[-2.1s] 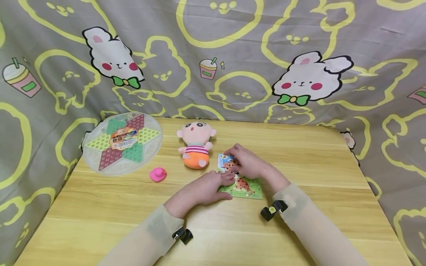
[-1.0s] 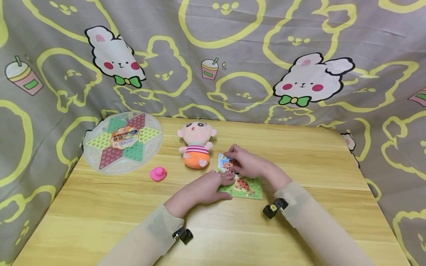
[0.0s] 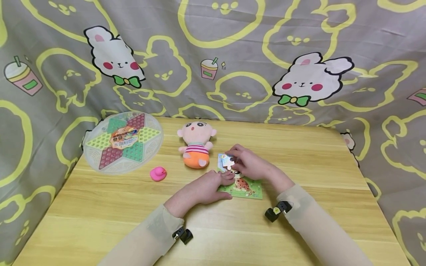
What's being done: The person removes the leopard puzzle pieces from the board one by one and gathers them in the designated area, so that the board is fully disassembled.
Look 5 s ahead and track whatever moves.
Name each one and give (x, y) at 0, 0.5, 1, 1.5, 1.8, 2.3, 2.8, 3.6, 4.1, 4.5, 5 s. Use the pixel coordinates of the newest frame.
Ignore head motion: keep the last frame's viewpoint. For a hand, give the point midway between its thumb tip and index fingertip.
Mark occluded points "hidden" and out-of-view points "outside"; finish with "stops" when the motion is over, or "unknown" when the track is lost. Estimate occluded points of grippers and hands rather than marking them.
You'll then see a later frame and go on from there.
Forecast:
puzzle piece with blue sky, bee and leopard ear: (228, 161) (232, 160) (242, 159) (256, 157) (263, 159) (271, 160) (270, 157) (268, 156) (270, 155) stops
right hand: (228, 160) (233, 159) (243, 159) (258, 157) (266, 159) (273, 160) (272, 156) (272, 156) (255, 159) (244, 163) (240, 165)

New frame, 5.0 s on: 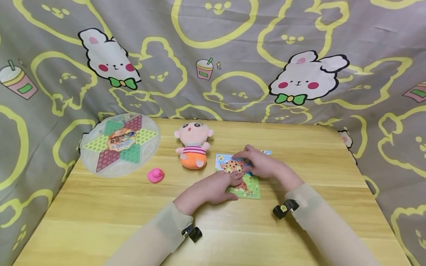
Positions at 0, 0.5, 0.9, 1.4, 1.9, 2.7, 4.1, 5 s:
puzzle piece with spotted leopard forehead: (236, 162) (236, 162) (236, 162) (236, 162) (235, 162) (235, 160) (246, 160) (272, 159)
right hand: (237, 165) (236, 166) (236, 165) (237, 164) (237, 163) (236, 162) (247, 161) (270, 161)

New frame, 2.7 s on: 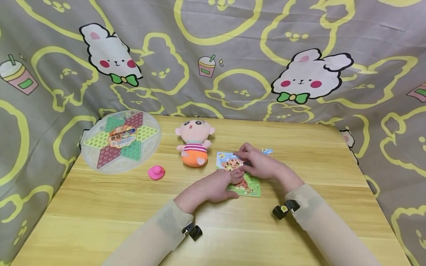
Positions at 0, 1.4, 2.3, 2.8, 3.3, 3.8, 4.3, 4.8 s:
puzzle piece with spotted leopard forehead: (236, 159) (247, 159) (273, 158) (282, 156) (287, 155) stops
right hand: (237, 160) (248, 160) (272, 160) (284, 158) (290, 156) (290, 156) (290, 157) (276, 155)

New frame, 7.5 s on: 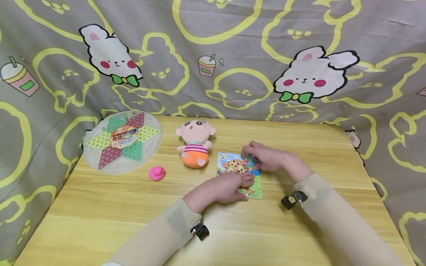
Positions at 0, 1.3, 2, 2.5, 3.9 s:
blue puzzle piece with green foliage: (252, 161) (251, 162) (253, 162) (258, 161) (299, 160)
right hand: (248, 165) (249, 164) (253, 163) (259, 162) (300, 161)

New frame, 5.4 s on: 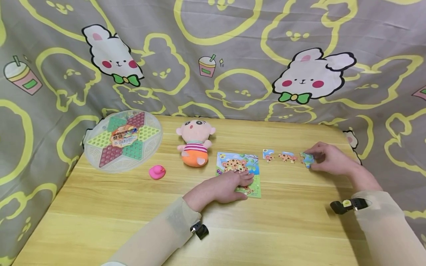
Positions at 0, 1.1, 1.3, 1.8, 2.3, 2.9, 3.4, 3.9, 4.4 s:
right hand: (310, 162) (305, 158) (300, 158) (275, 161) (243, 168) (229, 173) stops

